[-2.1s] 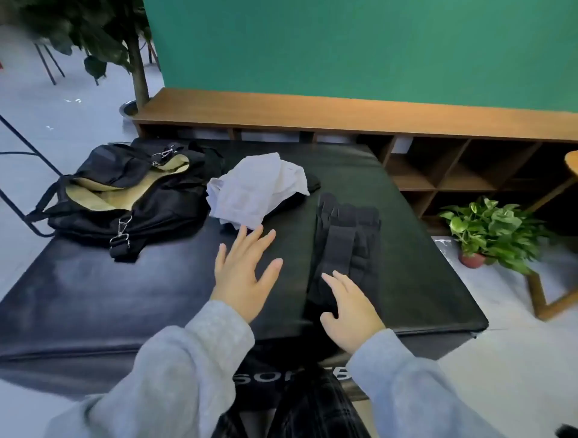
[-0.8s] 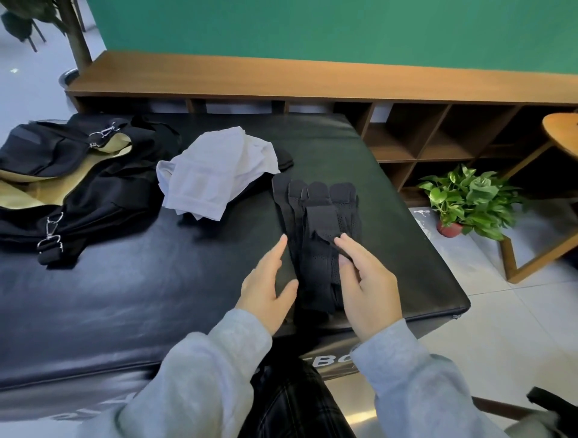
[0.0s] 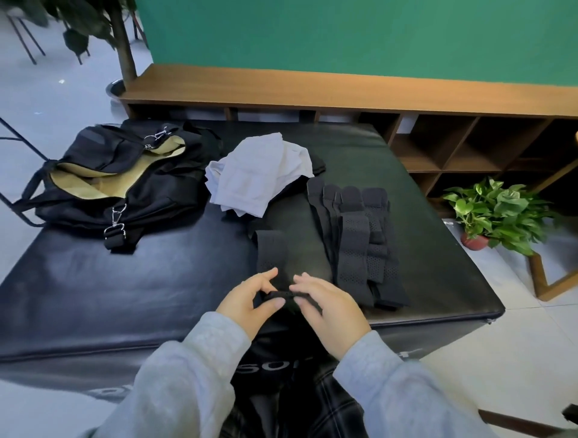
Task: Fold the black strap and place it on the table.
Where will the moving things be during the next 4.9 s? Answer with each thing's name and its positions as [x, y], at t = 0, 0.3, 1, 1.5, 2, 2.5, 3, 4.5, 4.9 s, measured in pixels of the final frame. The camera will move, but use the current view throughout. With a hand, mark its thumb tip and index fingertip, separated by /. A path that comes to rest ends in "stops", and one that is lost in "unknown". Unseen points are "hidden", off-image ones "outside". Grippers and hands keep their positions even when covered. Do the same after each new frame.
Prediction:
black mesh strap: [274, 269] [263, 273] [262, 270] [263, 270] [259, 264] [262, 263] [260, 258] [257, 248] [262, 264]
left hand: [280, 300]/[276, 303] [256, 302]/[254, 298] [261, 322]/[257, 297] [252, 308]/[257, 282] [252, 291]/[242, 278] [256, 299]/[253, 275] [251, 279]/[253, 269] [244, 266]/[247, 246] [251, 269]/[242, 264]
right hand: [294, 297]/[286, 285] [273, 305]/[270, 298] [266, 284]/[271, 284] [269, 315]/[265, 292] [275, 287]/[278, 272] [268, 286]/[267, 268] [263, 276]/[263, 269] [263, 267]/[260, 257] [267, 266]/[271, 255]

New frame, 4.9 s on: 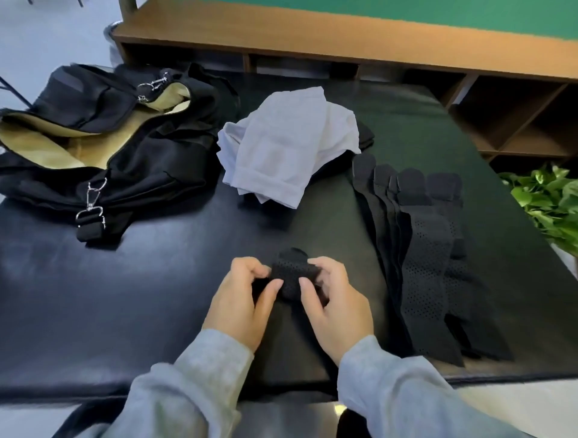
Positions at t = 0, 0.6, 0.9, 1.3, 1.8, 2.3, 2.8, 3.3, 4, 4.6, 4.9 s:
black mesh strap: [292, 272] [291, 271] [294, 271] [278, 284] [235, 306] [121, 311] [85, 273] [73, 269] [44, 267] stops
left hand: [278, 282]/[267, 278] [292, 284]/[278, 258] [295, 287]/[284, 260] [289, 294]/[275, 269] [252, 318]/[237, 278] [118, 322]/[129, 304] [98, 286]/[57, 249] [63, 295]/[59, 275] [160, 342]/[150, 268] [276, 347]/[262, 309] [282, 338]/[269, 320]
right hand: [300, 280]/[306, 263] [299, 274]/[313, 250] [301, 269]/[310, 245] [294, 280]/[282, 260] [264, 333]/[255, 272] [184, 353]/[188, 282] [177, 343]/[185, 297] [185, 337]/[192, 303] [188, 353]/[197, 308] [363, 338]/[343, 318] [416, 339]/[430, 297]

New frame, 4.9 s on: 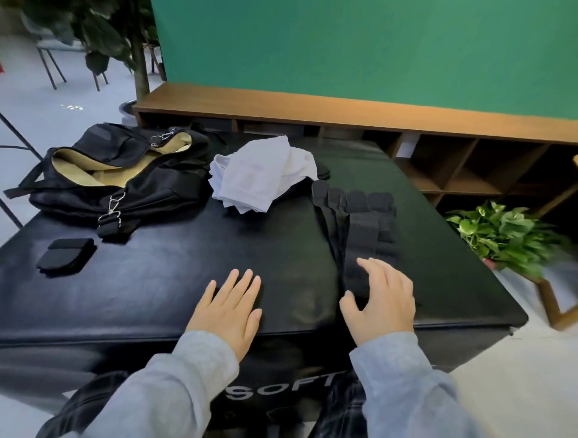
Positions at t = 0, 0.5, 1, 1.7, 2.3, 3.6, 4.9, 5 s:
black mesh strap: [362, 246] [361, 248] [345, 246] [291, 271] [289, 271] [283, 274] [276, 283] [277, 285]
left hand: [253, 302]/[245, 301] [253, 298]/[244, 301] [253, 299]/[247, 294] [281, 311]/[281, 277] [278, 304]/[274, 298] [272, 302]/[273, 296] [264, 297]/[271, 283] [262, 300]/[261, 289]
right hand: [350, 289]/[358, 260] [355, 287]/[350, 275] [348, 285]/[338, 266] [301, 319]/[293, 300] [298, 304]/[299, 305] [295, 301]/[297, 293] [291, 302]/[287, 292] [291, 305]/[293, 288]

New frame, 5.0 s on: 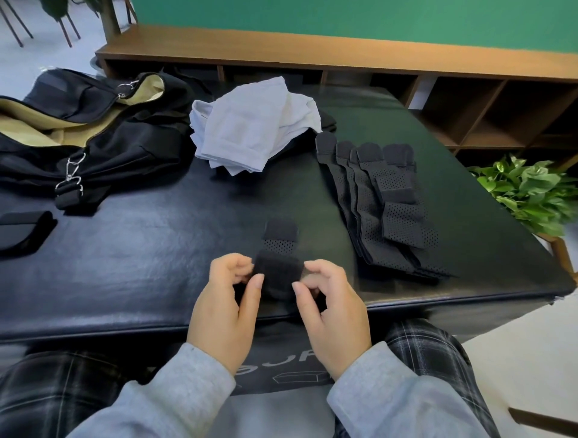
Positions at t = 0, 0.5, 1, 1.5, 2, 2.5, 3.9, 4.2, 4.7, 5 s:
black mesh strap: [278, 260] [284, 259] [281, 259] [283, 279] [269, 276] [262, 277] [97, 227] [69, 222] [52, 224] [52, 224]
left hand: [260, 279]/[258, 267] [282, 295]/[271, 271] [288, 292]/[264, 277] [281, 306]/[267, 265] [279, 296]/[250, 238] [277, 298]/[248, 238] [108, 245]/[107, 243] [121, 243]/[103, 219] [114, 242]/[101, 227] [174, 268]/[170, 248]
right hand: [296, 284]/[298, 264] [294, 283]/[285, 278] [319, 272]/[306, 264] [311, 269]/[319, 246] [293, 283]/[306, 247] [290, 290]/[278, 274] [220, 278]/[224, 250] [214, 278]/[213, 241] [215, 279]/[209, 237] [247, 282]/[256, 253]

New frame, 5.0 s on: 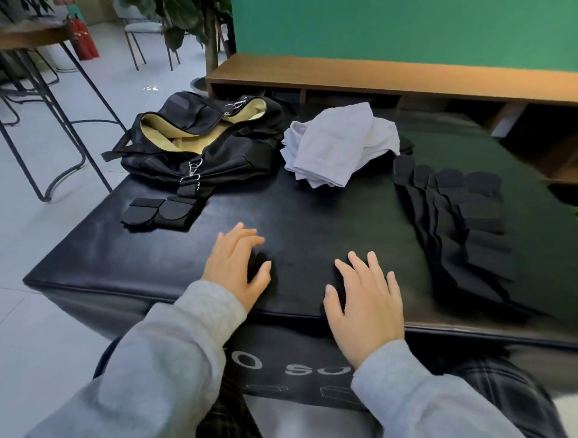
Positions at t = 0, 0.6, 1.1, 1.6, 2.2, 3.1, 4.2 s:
black mesh strap: hidden hidden [485, 254] [479, 240] [397, 244] [357, 265] [355, 267]
black mesh strap: [506, 219] [506, 219] [506, 219] [485, 212] [395, 211] [362, 225] [357, 222]
left hand: [267, 262]/[261, 244] [304, 295]/[337, 286] [308, 295]/[335, 283] [309, 288]/[331, 271] [321, 286]/[331, 264] [337, 291]/[339, 277] [342, 302]/[340, 278]
right hand: [329, 284]/[333, 260] [477, 266]/[488, 241] [485, 272]/[485, 248] [503, 243]/[504, 236] [411, 273]/[404, 259] [377, 295]/[358, 272] [362, 299]/[355, 277]

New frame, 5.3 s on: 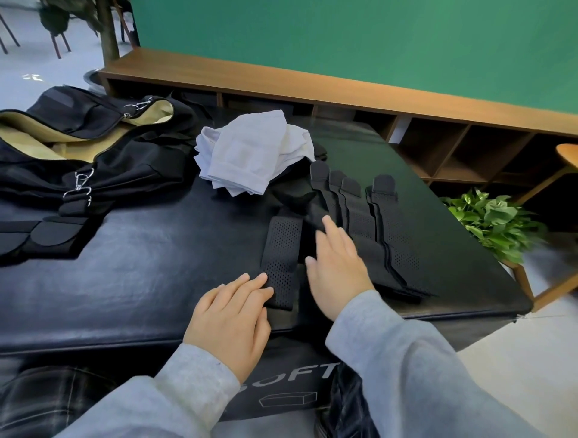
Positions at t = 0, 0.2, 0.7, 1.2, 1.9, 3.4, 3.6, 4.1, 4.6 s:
black mesh strap: [281, 260] [280, 260] [276, 268] [276, 266] [256, 277] [247, 272] [246, 272] [245, 282] [239, 283]
black mesh strap: [305, 208] [305, 219] [299, 232] [303, 234] [283, 247] [277, 234] [277, 237] [282, 256] [282, 256]
left hand: [260, 309]/[267, 296] [266, 313]/[269, 297] [272, 304]/[271, 279] [249, 290]/[266, 272] [239, 309]/[231, 293] [262, 320]/[247, 300] [261, 311]/[246, 295] [246, 299]/[239, 305] [237, 294]/[221, 283]
right hand: [309, 253]/[316, 226] [306, 260]/[311, 238] [291, 293]/[291, 275] [296, 299]/[294, 284] [299, 303]/[293, 291] [278, 259]/[284, 223] [285, 271]/[284, 240] [269, 309]/[262, 297] [276, 303]/[269, 298]

